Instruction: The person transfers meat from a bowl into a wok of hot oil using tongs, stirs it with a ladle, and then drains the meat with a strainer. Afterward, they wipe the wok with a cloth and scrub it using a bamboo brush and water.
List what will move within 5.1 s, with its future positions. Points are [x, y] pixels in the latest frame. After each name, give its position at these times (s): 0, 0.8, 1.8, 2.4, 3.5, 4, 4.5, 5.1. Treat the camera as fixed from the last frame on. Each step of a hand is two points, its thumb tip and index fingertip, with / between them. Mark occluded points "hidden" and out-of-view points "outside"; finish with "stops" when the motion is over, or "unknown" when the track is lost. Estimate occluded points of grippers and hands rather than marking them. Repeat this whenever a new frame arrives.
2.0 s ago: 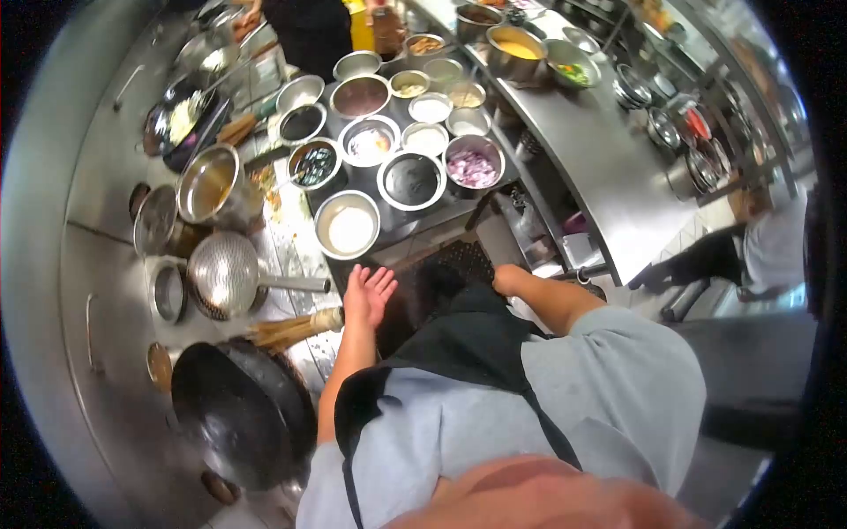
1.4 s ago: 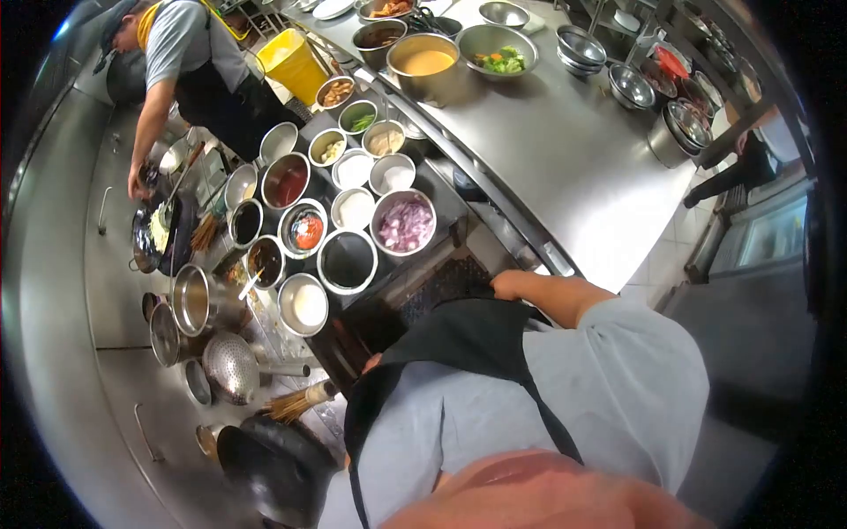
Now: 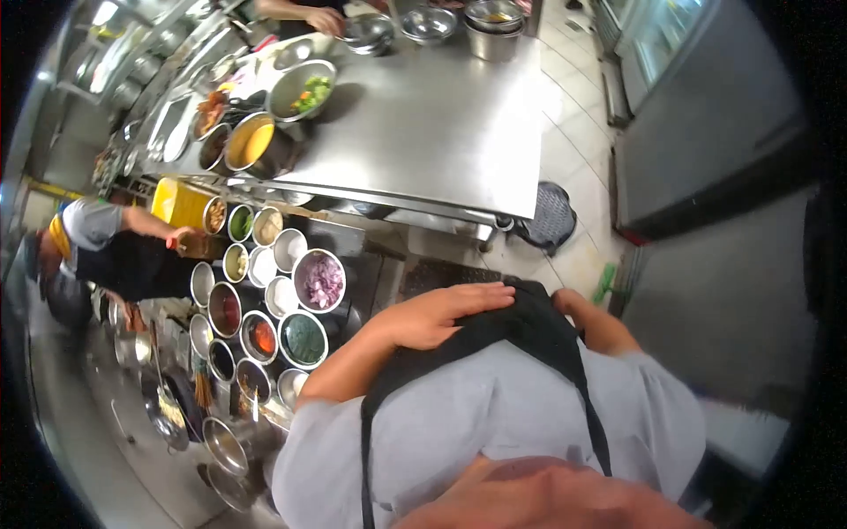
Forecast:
left hand: [480, 334]/[510, 298] [675, 217]/[675, 208] [553, 287]/[554, 255] [410, 330]/[405, 300] [347, 218]/[345, 208] [352, 199]/[354, 173] [353, 191]/[361, 182] [351, 189]/[360, 181]
right hand: [552, 303]/[556, 303] [639, 266]/[638, 265] [570, 263]/[570, 260] [451, 257]/[447, 250] [384, 212]/[370, 213] [387, 214]/[377, 213] stops

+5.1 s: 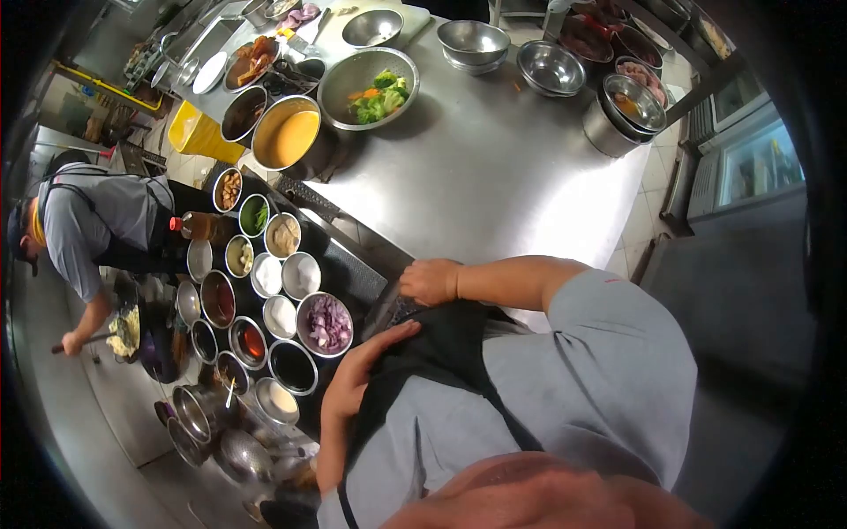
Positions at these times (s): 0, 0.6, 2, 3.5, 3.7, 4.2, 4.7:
wire mesh strainer: [183, 443] [183, 443] [183, 443] [183, 443] [183, 443] [183, 443] [305, 519]
gray cloth: hidden hidden hidden [233, 501] [158, 441] [171, 403] [171, 401]
left hand: [400, 376]/[409, 324] [345, 449]/[333, 419] [333, 513]/[331, 513] [276, 528]/[270, 526] outside/[287, 526] [320, 516]/[328, 511] [271, 507]/[265, 495]
right hand: [416, 295]/[412, 289] [423, 290]/[412, 284] [173, 382]/[167, 378] [215, 493]/[209, 490] [150, 439]/[142, 433] [169, 409]/[168, 397] [171, 409]/[166, 399]

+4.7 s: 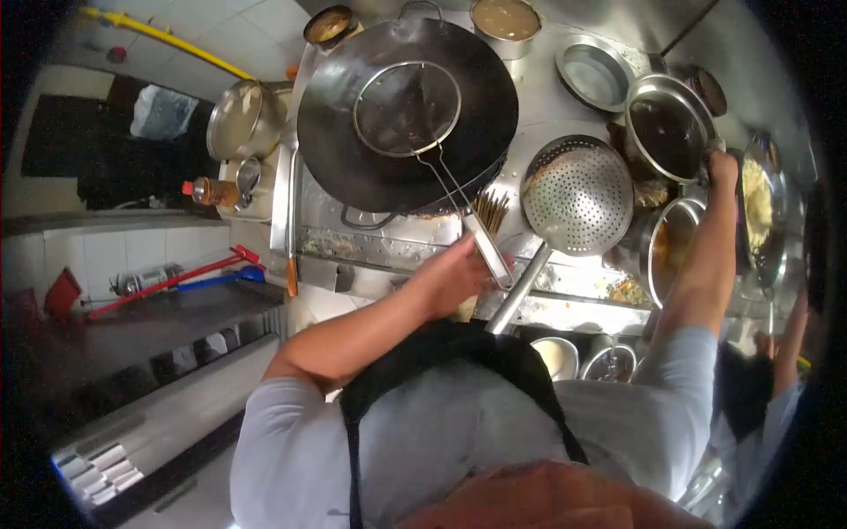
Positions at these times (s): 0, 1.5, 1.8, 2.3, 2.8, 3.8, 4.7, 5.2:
wire mesh strainer: [408, 110] [387, 119] [387, 118] [377, 112] [365, 120] [413, 101] [342, 126] [345, 138]
steel pot for dark oil: [666, 130] [487, 30] [461, 26] [401, 29] [386, 29] [671, 100] [674, 167] [674, 167]
gray cloth: [711, 159] hidden hidden hidden hidden [717, 141] [489, 286] [384, 281]
left hand: [470, 231]/[495, 242] [338, 293]/[354, 295] [342, 292]/[357, 293] [335, 291]/[355, 290] [333, 303]/[351, 301] [377, 287]/[388, 286] [327, 275]/[340, 273] [305, 286]/[320, 283]
right hand: [708, 148]/[717, 154] outside outside outside outside [726, 128]/[725, 132] [492, 299]/[501, 276] [392, 329]/[400, 333]

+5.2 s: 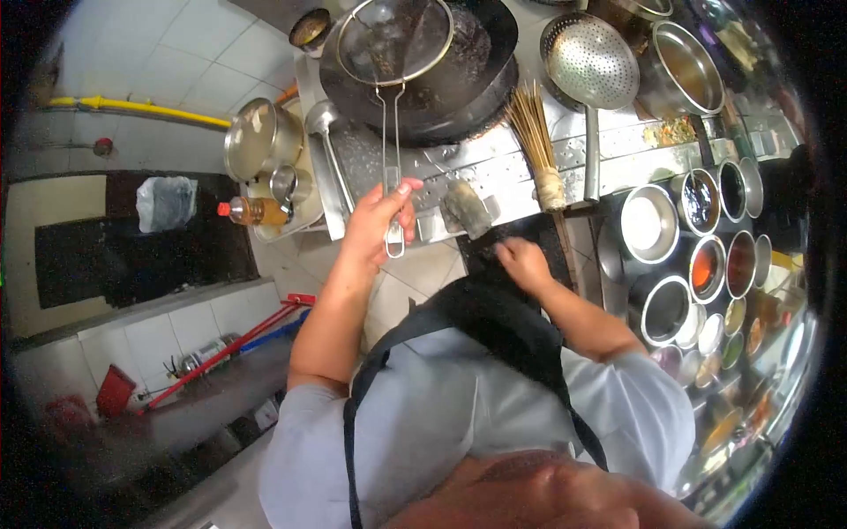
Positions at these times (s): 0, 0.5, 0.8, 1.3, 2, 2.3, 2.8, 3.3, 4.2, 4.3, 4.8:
wire mesh strainer: [394, 38] [434, 1] outside outside outside outside stops
left hand: [405, 184]/[418, 184] [419, 145]/[432, 146] [307, 96]/[303, 99] [367, 46]/[363, 40] [654, 36]/[655, 51] [634, 98]/[633, 111] [557, 310]/[575, 302] [583, 406]/[596, 397] [608, 471]/[616, 460] [608, 471]/[616, 460] [615, 467]/[622, 458]
right hand: [499, 241]/[507, 245] [575, 193]/[568, 193] [571, 194]/[565, 192] [560, 202]/[555, 199] [550, 200]/[548, 201] [552, 212]/[555, 208] [556, 342]/[557, 339] [523, 393]/[523, 391] [644, 479]/[645, 467] [640, 490]/[641, 479] [626, 486]/[627, 482]

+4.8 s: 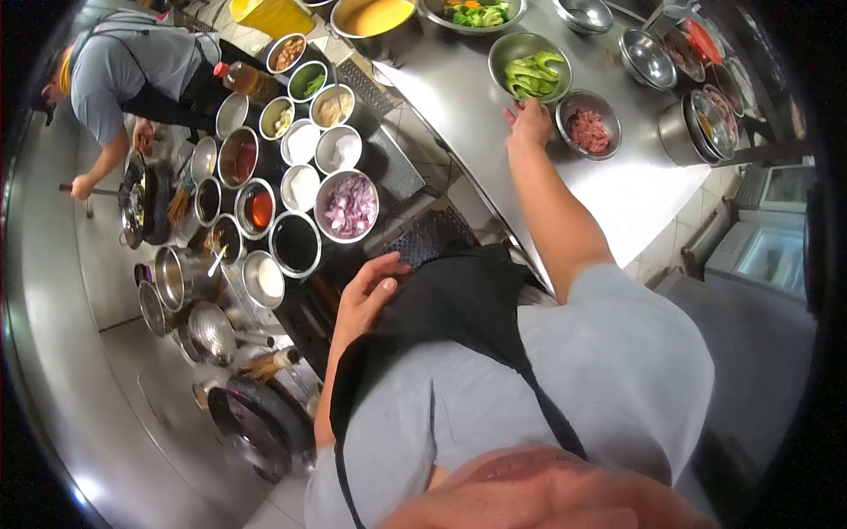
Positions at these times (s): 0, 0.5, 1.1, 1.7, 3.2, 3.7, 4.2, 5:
steel bowl of sliced green vegetables: [529, 69] [512, 66] [512, 66] hidden hidden hidden hidden hidden
steel meat bowl: [588, 126] [588, 126] [525, 115] [327, 399] [380, 494] [304, 486] [286, 477] [305, 472]
metal tongs: hidden hidden hidden hidden [351, 493] [277, 474] [257, 469] [243, 429]
left hand: [393, 280]/[396, 254] [380, 290]/[385, 265] [378, 277]/[380, 256] [340, 416]/[350, 419] [396, 496]/[398, 491] [319, 491]/[321, 486] [298, 481]/[300, 477] [318, 476]/[320, 471]
right hand: [529, 94]/[527, 92] [548, 132]/[539, 139] [555, 144]/[555, 148] [335, 371]/[335, 365] [338, 490]/[334, 486] [268, 466]/[263, 462] [249, 459]/[245, 453] [237, 423]/[236, 412]

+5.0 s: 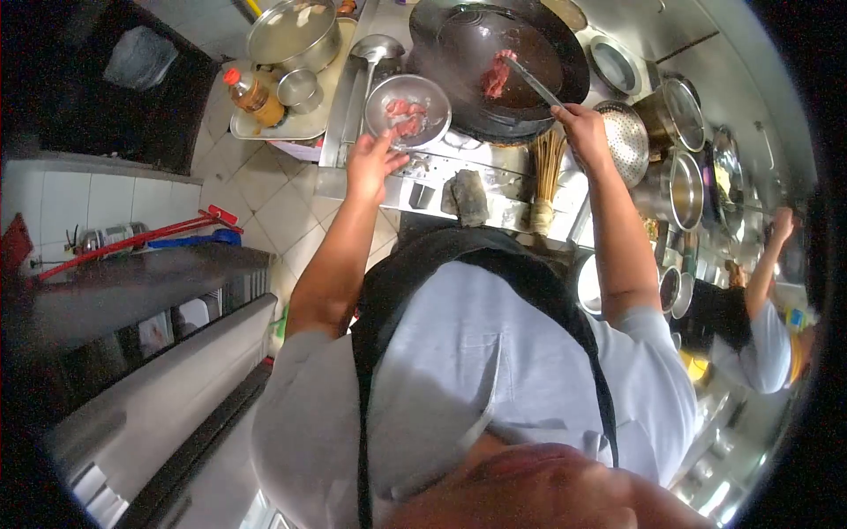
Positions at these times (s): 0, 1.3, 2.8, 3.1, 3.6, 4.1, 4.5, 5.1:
steel meat bowl: [408, 112] [391, 142] [466, 41] [461, 39] [293, 193] [263, 252] [500, 212] [484, 491]
metal tongs: [537, 86] [501, 71] [566, 104] [499, 76] [352, 83] hidden hidden hidden
left hand: [387, 127]/[388, 129] [370, 161]/[369, 169] [455, 51]/[436, 53] [448, 51]/[433, 51] [289, 211]/[291, 222] [263, 279]/[271, 286] [440, 231]/[443, 220] [561, 384]/[558, 381]
right hand: [558, 105]/[562, 108] [534, 94]/[539, 80] [574, 114]/[580, 114] [534, 101]/[538, 104] [364, 96]/[376, 89] [305, 147]/[311, 142] [519, 256]/[515, 253] [474, 486]/[476, 480]

